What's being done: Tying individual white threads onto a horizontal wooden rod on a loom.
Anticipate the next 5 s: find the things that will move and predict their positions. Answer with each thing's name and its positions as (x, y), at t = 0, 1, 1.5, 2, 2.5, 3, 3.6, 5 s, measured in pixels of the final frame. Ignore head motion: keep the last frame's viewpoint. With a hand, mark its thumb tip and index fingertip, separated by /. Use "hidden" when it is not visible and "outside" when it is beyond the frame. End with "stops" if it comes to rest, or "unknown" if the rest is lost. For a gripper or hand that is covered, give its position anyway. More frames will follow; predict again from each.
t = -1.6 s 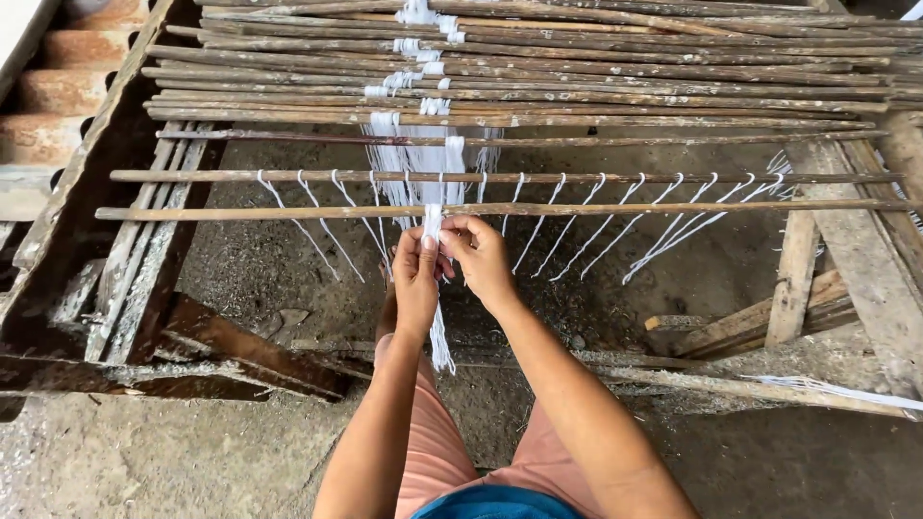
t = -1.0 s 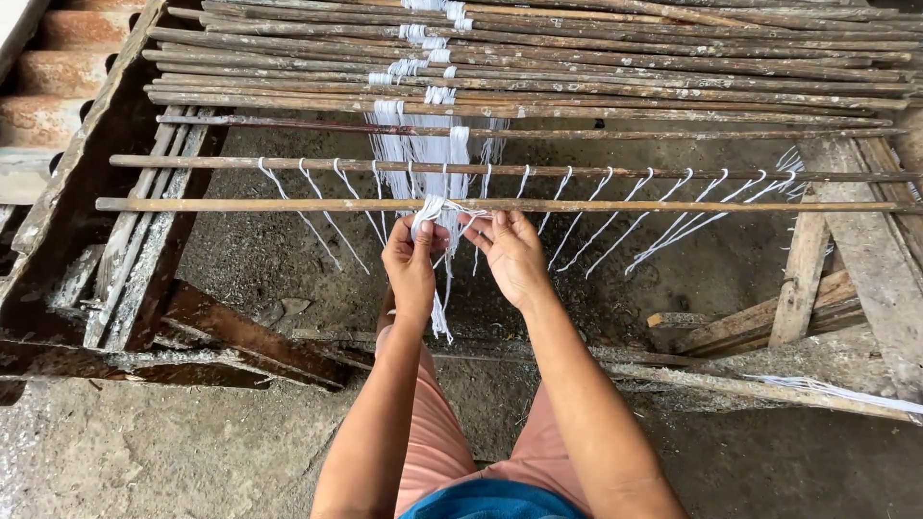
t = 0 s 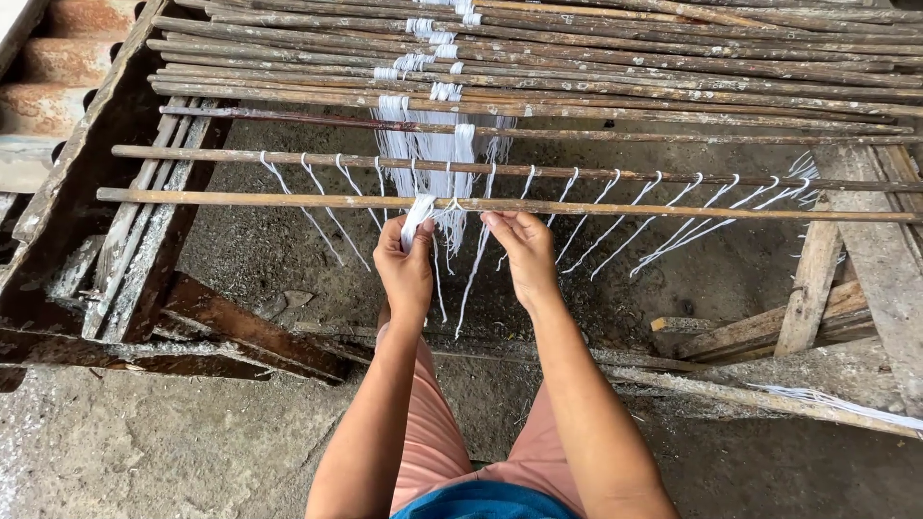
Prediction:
bundle of white threads: (414, 238) (412, 257) (398, 241) (396, 235) (407, 234) (408, 241) (405, 233) (398, 231)
left hand: (433, 223)/(428, 231) (400, 215)/(412, 222) (380, 191)/(381, 214) (379, 193)/(373, 218) (383, 182)/(393, 206) (408, 224)/(414, 220) (407, 219)/(418, 219) (395, 214)/(401, 210)
right hand: (483, 218)/(485, 211) (462, 219)/(453, 228) (547, 209)/(535, 223) (738, 219)/(729, 226) (744, 236)/(695, 250) (470, 291)/(472, 296) (421, 208)/(423, 199) (400, 217)/(405, 208)

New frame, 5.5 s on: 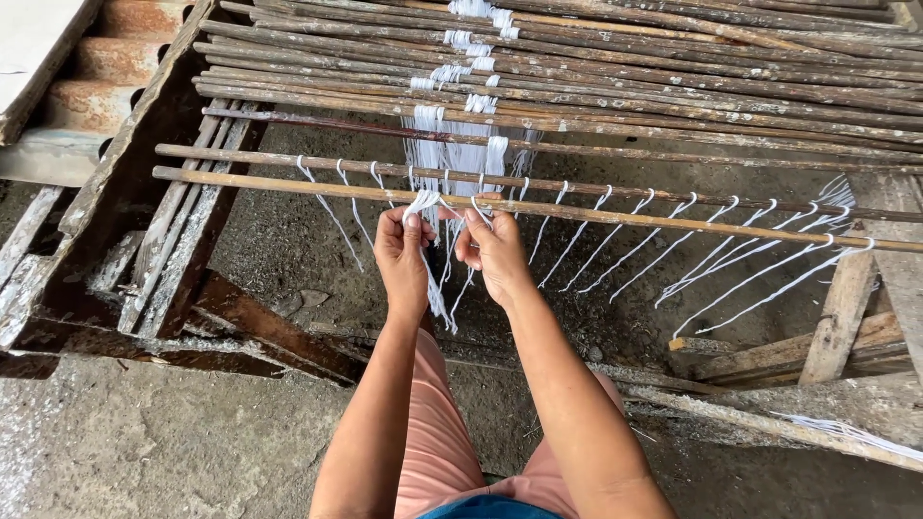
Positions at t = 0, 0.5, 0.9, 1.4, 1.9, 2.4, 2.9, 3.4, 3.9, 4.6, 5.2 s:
bundle of white threads: (423, 245) (406, 249) (405, 246) (429, 250) (420, 240) (417, 234) (418, 247) (413, 258) (414, 266) (404, 268) (401, 248)
left hand: (412, 215)/(416, 216) (410, 221)/(410, 222) (407, 215)/(403, 222) (421, 215)/(417, 221) (415, 219)/(425, 224) (419, 230)/(424, 230) (409, 225)/(420, 229) (404, 227)/(412, 229) (411, 234)/(409, 230) (386, 228)/(396, 236) (423, 225)/(432, 235)
right hand: (466, 207)/(464, 199) (596, 226)/(574, 232) (750, 240)/(719, 250) (671, 281)/(634, 294) (492, 332)/(491, 336) (424, 223)/(425, 220) (482, 219)/(477, 215) (472, 221)/(464, 219) (427, 231)/(428, 224) (462, 223)/(463, 222) (533, 228)/(518, 246)

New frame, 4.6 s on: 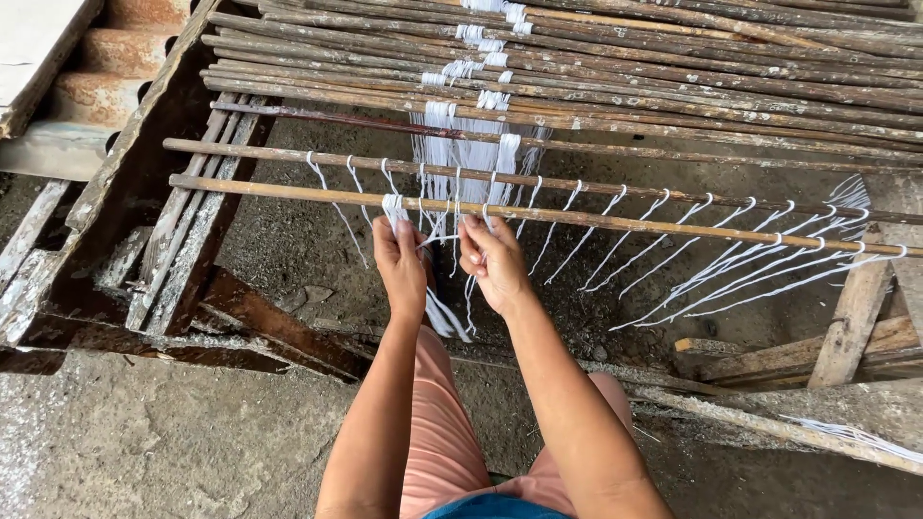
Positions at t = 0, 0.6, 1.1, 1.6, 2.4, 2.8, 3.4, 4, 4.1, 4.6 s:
bundle of white threads: (412, 262) (410, 243) (406, 241) (406, 234) (392, 233) (404, 259) (407, 252) (403, 250) (399, 252) (397, 243)
left hand: (395, 223)/(405, 230) (433, 220)/(441, 229) (425, 218)/(431, 228) (426, 224)/(433, 233) (428, 240)/(411, 256) (417, 235)/(414, 217) (400, 234)/(409, 230) (399, 226)/(411, 226) stops
right hand: (471, 218)/(472, 217) (542, 224)/(527, 242) (709, 239)/(675, 250) (587, 291)/(571, 310) (610, 286)/(622, 298) (575, 354)/(609, 337) (413, 221)/(418, 212) (442, 210)/(437, 219) (461, 212)/(452, 222) (615, 231)/(594, 243)

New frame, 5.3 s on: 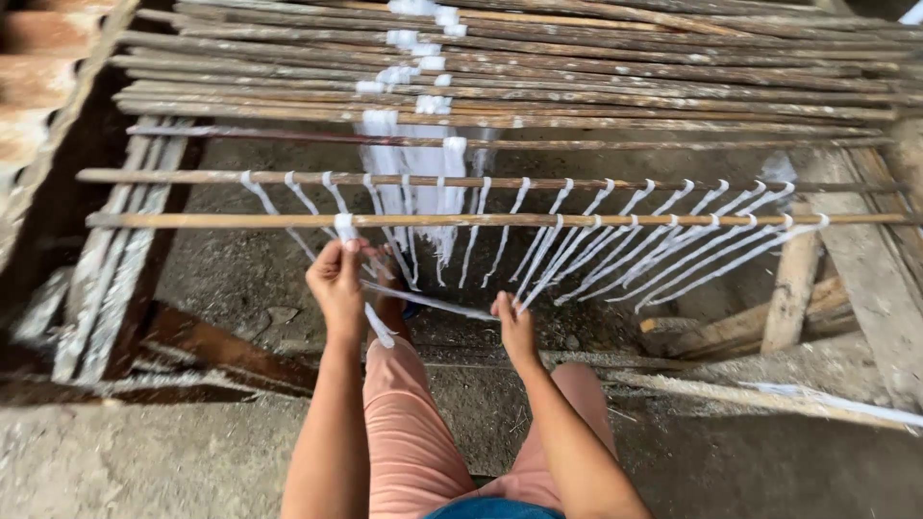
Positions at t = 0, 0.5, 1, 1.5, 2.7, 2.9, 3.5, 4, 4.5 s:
bundle of white threads: (355, 274) (336, 262) (348, 261) (337, 271) (331, 253) (340, 272) (332, 250) (332, 280) (332, 264)
left hand: (356, 238)/(368, 244) (340, 240)/(357, 246) (342, 250)/(351, 252) (325, 245)/(335, 247) (336, 241)/(346, 240) (339, 243)/(348, 241) (327, 246)/(340, 249) (313, 252)/(330, 248) (318, 255)/(330, 255)
right hand: (505, 291)/(496, 310) (503, 319)/(521, 312) (359, 246)/(360, 230) (360, 237)/(358, 232) (469, 263)/(449, 283) (448, 294)/(444, 309) (488, 272)/(492, 277) (452, 361)/(465, 354) (340, 229)/(342, 231)

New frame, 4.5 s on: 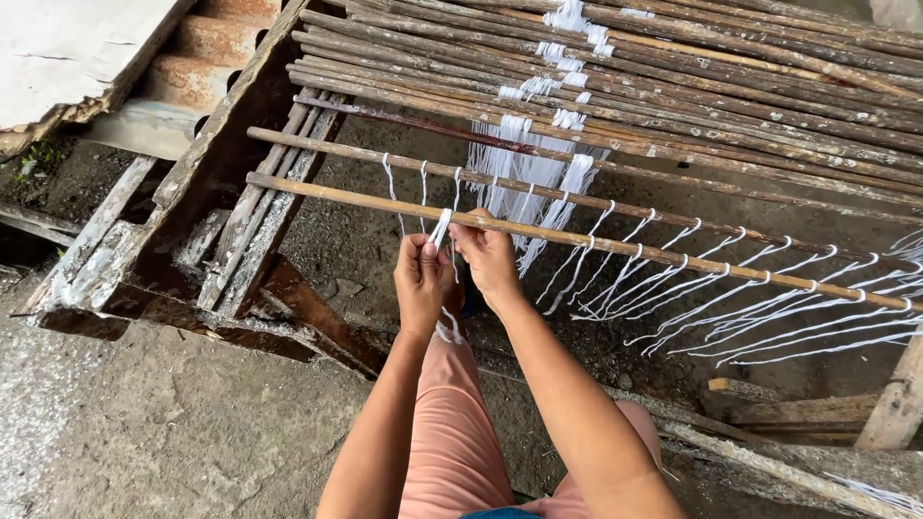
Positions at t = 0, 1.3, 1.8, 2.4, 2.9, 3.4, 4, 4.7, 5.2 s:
bundle of white threads: (437, 257) (407, 243) (422, 251) (418, 246) (420, 245) (412, 245) (410, 253) (413, 246) (400, 255)
left hand: (427, 245)/(437, 248) (396, 221)/(410, 223) (418, 228)/(431, 234) (417, 227)/(430, 233) (419, 231)/(428, 230) (403, 232)/(406, 236) (403, 229)/(408, 234) (403, 224)/(410, 229) (388, 236)/(395, 240)
right hand: (451, 225)/(452, 226) (484, 222)/(473, 213) (488, 227)/(462, 233) (552, 237)/(510, 260) (494, 391)/(511, 396) (429, 229)/(426, 226) (462, 241)/(452, 240) (498, 266)/(485, 262) (478, 354)/(478, 358)

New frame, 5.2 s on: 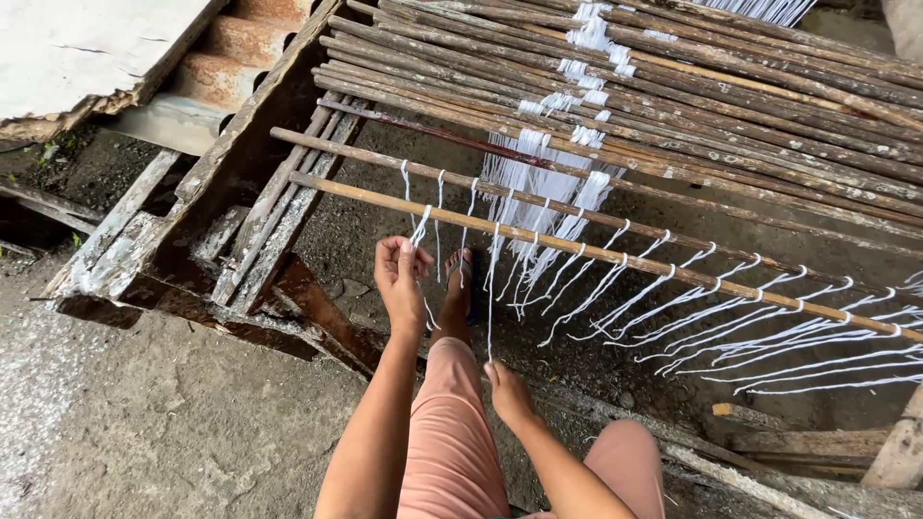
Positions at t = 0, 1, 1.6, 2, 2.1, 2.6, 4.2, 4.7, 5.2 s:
light tan wooden rod: (611, 255) (611, 255) (611, 255) (611, 255) (611, 255) (611, 255) (675, 228) (664, 226) (663, 228)
bundle of white threads: (414, 259) (416, 254) (399, 242) (404, 243) (411, 244) (417, 246) hidden hidden hidden
brown wooden rod with spaced white threads: (609, 221) (609, 221) (609, 221) (609, 221) (609, 221) (609, 221) (649, 209) stops
left hand: (404, 241)/(410, 245) (408, 254)/(415, 260) (394, 230)/(402, 232) (399, 233)/(405, 234) (403, 233)/(410, 235) (411, 235)/(421, 240) (375, 152)/(374, 121) (381, 161)/(384, 134) (374, 139)/(374, 122)
right hand: (484, 363)/(483, 367) (417, 243)/(418, 235) (460, 246)/(454, 244) (464, 243)/(461, 242) (463, 246)/(460, 245) (454, 293)/(446, 302) outside unknown

